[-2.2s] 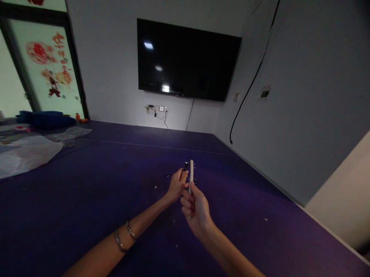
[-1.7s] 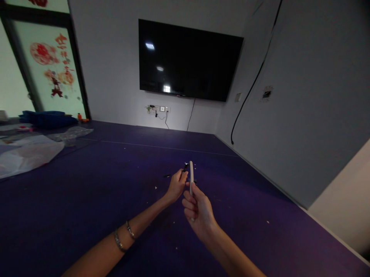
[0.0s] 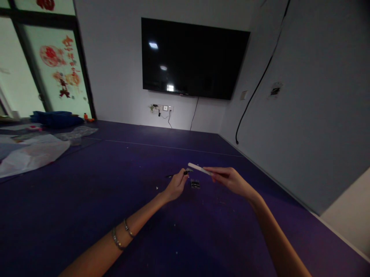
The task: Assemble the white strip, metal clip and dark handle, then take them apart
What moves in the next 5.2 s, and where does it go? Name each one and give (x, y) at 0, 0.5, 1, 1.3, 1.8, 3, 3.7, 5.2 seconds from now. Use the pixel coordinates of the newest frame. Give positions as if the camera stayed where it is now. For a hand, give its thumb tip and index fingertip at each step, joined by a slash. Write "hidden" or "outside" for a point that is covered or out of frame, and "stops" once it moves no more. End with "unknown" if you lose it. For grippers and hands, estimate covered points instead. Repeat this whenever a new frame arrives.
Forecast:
white strip (toothbrush-like stick): (203, 171) (208, 175) (206, 173) (198, 168) (192, 172) (196, 173) (199, 173) (199, 170)
right hand: (212, 177)/(203, 171) (215, 179)/(207, 173) (212, 178)/(205, 170) (203, 171)/(196, 166) (196, 174)/(190, 170) (201, 174)/(196, 170) stops

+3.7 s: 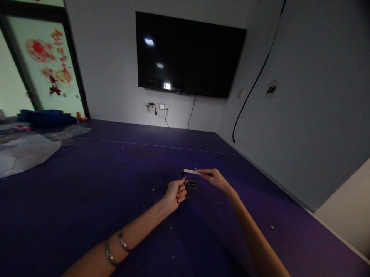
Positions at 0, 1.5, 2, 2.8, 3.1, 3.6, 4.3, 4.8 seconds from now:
white strip (toothbrush-like stick): (196, 173) (196, 170) (203, 161) (191, 198) (184, 200) stops
dark razor handle: (182, 179) (183, 176) (180, 165) (183, 162) (181, 162) (183, 164) (183, 168) (184, 169)
left hand: (184, 179)/(186, 182) (186, 175)/(187, 180) (185, 166)/(185, 170) (187, 164)/(187, 168) (187, 164)/(187, 168) (188, 166)/(188, 169) (188, 171)/(188, 174) (189, 172)/(188, 175)
right hand: (201, 174)/(195, 171) (200, 173)/(195, 168) (205, 166)/(204, 160) (194, 185)/(194, 193) (187, 189)/(188, 195) (187, 185)/(189, 192) (194, 183)/(191, 182) (194, 180)/(192, 180)

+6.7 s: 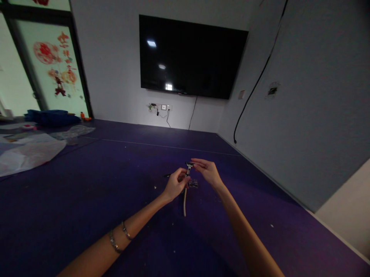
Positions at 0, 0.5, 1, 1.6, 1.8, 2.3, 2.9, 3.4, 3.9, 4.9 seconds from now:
dark razor handle: (187, 174) (187, 173) (187, 173) (187, 173) (187, 174) (185, 171) (178, 169) (178, 176) (177, 188) (179, 192)
metal clip (razor cartridge): (190, 163) (189, 163) (190, 163) (190, 164) (190, 164) (188, 160) (177, 156) (181, 161) (180, 179) (180, 179)
left hand: (191, 177)/(189, 176) (191, 177)/(189, 175) (192, 177)/(189, 175) (192, 177)/(189, 175) (192, 177)/(190, 175) (190, 172)/(189, 170) (184, 166)/(181, 164) (179, 162)/(177, 164) (164, 157)/(163, 160) (166, 176)/(166, 177)
right hand: (194, 165)/(191, 160) (193, 166)/(190, 160) (193, 165)/(191, 160) (194, 166)/(191, 162) (194, 166)/(192, 162) (195, 165)/(193, 158) (179, 178)/(183, 180) (180, 180)/(181, 188) (179, 191)/(182, 198) (198, 175)/(200, 181)

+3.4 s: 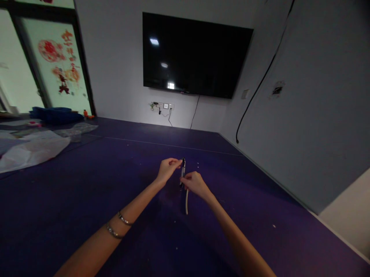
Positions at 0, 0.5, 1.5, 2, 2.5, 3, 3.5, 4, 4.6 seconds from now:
dark razor handle: (182, 174) (180, 186) (182, 190) stops
metal clip (razor cartridge): (183, 160) (182, 177) stops
small dark razor cartridge: (169, 174) (169, 174) (169, 174) (168, 171) (188, 170) (191, 171) (193, 173) (197, 178) (196, 179)
left hand: (181, 161)/(180, 163) (167, 155)/(166, 159) (168, 174)/(168, 176) (167, 173)/(168, 174) (184, 172)/(187, 171) (187, 173)/(190, 173) (189, 179)/(192, 171) (194, 185)/(195, 178) (193, 186)/(195, 179)
right hand: (182, 179)/(184, 187) (181, 190)/(184, 197) (200, 174)/(202, 180) (203, 172)/(202, 177) (198, 169)/(195, 168) (196, 171)/(193, 172) (197, 174)/(195, 174) (201, 178)/(199, 178) (200, 180)/(198, 180)

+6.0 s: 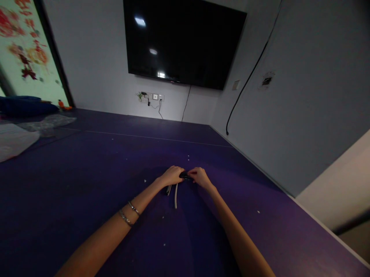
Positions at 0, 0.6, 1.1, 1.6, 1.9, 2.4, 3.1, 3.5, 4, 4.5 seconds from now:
dark razor handle: (169, 189) (169, 189) (169, 189) (169, 185) (170, 182) (169, 180) (174, 168) (176, 169) (197, 168) (230, 186)
metal clip (razor cartridge): (172, 172) (172, 172) (172, 172) (172, 172) (172, 172) (171, 172) (176, 154) (178, 156) (197, 154) (224, 174)
left hand: (183, 179)/(184, 176) (184, 177)/(187, 165) (175, 164)/(175, 163) (174, 187)/(168, 186) (174, 188)/(169, 188) (170, 186)/(167, 188) (174, 175)/(170, 177) (176, 177)/(172, 176) (177, 175)/(173, 180) (178, 183)/(175, 188)
right hand: (189, 174)/(186, 175) (197, 172)/(196, 169) (198, 172)/(196, 170) (198, 173)/(196, 169) (198, 173)/(196, 169) (199, 174)/(196, 169) (178, 163)/(178, 162) (174, 167)/(175, 164) (196, 166)/(195, 165) (226, 182)/(226, 183)

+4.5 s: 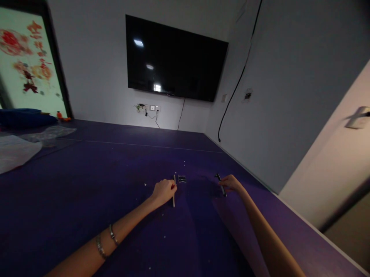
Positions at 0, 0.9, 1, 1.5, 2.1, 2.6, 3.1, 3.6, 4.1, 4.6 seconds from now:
white strip (toothbrush-like stick): (174, 191) (176, 189) (176, 190) (176, 183) (183, 184) (218, 177) (232, 190) stops
left hand: (175, 185)/(173, 190) (178, 193)/(174, 196) (178, 193)/(174, 196) (176, 187)/(173, 190) (183, 189)/(181, 189) (184, 185)/(181, 188) (176, 184)/(175, 187) (174, 182)/(173, 185) (177, 182)/(176, 179) (181, 182)/(181, 175)
right hand: (219, 183)/(219, 184) (221, 185)/(220, 187) (221, 183)/(220, 187) (192, 179)/(191, 175) (182, 180)/(183, 175) (217, 172)/(215, 172) (230, 186)/(227, 187) (228, 186)/(226, 186) (234, 182)/(231, 184) (224, 185)/(221, 188)

